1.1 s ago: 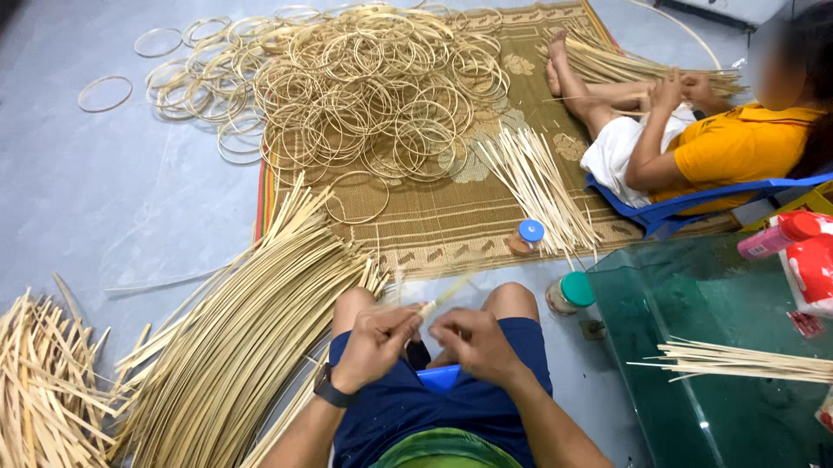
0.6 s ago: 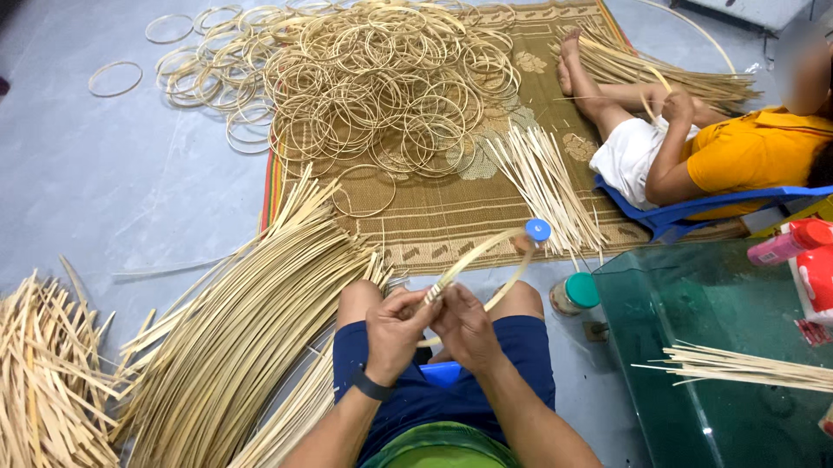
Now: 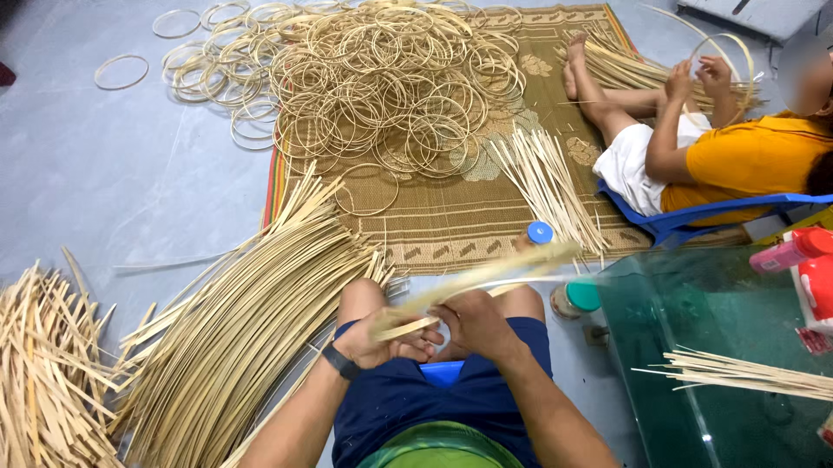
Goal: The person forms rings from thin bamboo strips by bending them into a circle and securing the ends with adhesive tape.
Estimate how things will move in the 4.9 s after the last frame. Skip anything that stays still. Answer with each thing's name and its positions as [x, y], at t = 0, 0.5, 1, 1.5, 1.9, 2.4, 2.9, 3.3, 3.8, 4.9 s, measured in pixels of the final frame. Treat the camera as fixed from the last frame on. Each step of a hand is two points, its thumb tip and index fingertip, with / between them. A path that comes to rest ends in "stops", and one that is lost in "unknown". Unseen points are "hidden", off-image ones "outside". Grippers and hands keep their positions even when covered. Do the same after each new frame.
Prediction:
bamboo ring: [469, 291] [469, 388] [474, 396] [388, 368] [392, 367] [381, 364] [391, 372] [408, 379] [429, 287] [497, 332]
thin pale binding strip: hidden hidden hidden [441, 344] [408, 353] [390, 250] [391, 277] [391, 298] hidden [438, 273]
left hand: [417, 322]/[431, 324] [436, 332]/[439, 332] [437, 333]/[438, 333] [426, 319]/[432, 323] [429, 320]/[434, 325] [430, 324]/[437, 324] [435, 327]/[441, 328] [428, 319]/[422, 337] [371, 265]/[369, 264] [441, 296]/[436, 306]
right hand: [433, 313]/[434, 308] [434, 316]/[436, 310] [431, 305]/[434, 295] [447, 335]/[437, 332] [443, 329]/[435, 315] [437, 327]/[436, 321] [446, 318]/[447, 317] [444, 329]/[446, 325] [550, 294]/[534, 291] [453, 257]/[450, 256]

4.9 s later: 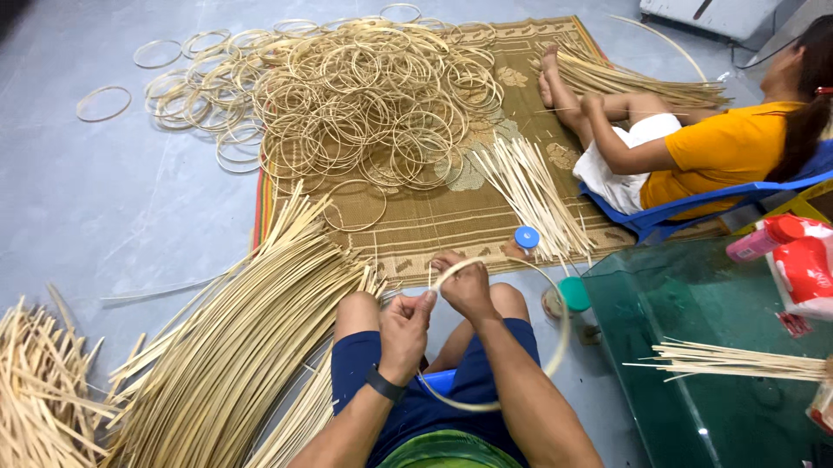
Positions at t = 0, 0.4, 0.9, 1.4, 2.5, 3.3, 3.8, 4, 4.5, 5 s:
bamboo ring: [492, 333] [435, 319] [482, 384] [483, 389] [474, 354] [469, 324] [469, 335] [469, 335] [465, 323] [457, 314]
thin pale binding strip: [431, 278] [436, 305] [458, 347] [450, 352] [516, 306] [573, 283] [568, 292] [567, 297] [569, 294] [561, 293]
left hand: [435, 300]/[430, 310] [419, 302]/[422, 305] [430, 297]/[446, 324] [421, 281]/[427, 335] [413, 289]/[413, 316] [396, 281]/[396, 308] [398, 281]/[394, 309] [394, 281]/[392, 310] [380, 280]/[384, 309] [378, 252]/[380, 283]
right hand: [445, 261]/[442, 260] [446, 319]/[451, 324] [442, 331]/[450, 308] [434, 327]/[450, 323] [502, 281]/[520, 305] [556, 282]/[528, 293] [549, 290]/[527, 306] [551, 288]/[535, 306] [559, 285]/[535, 299] [550, 276]/[543, 316]

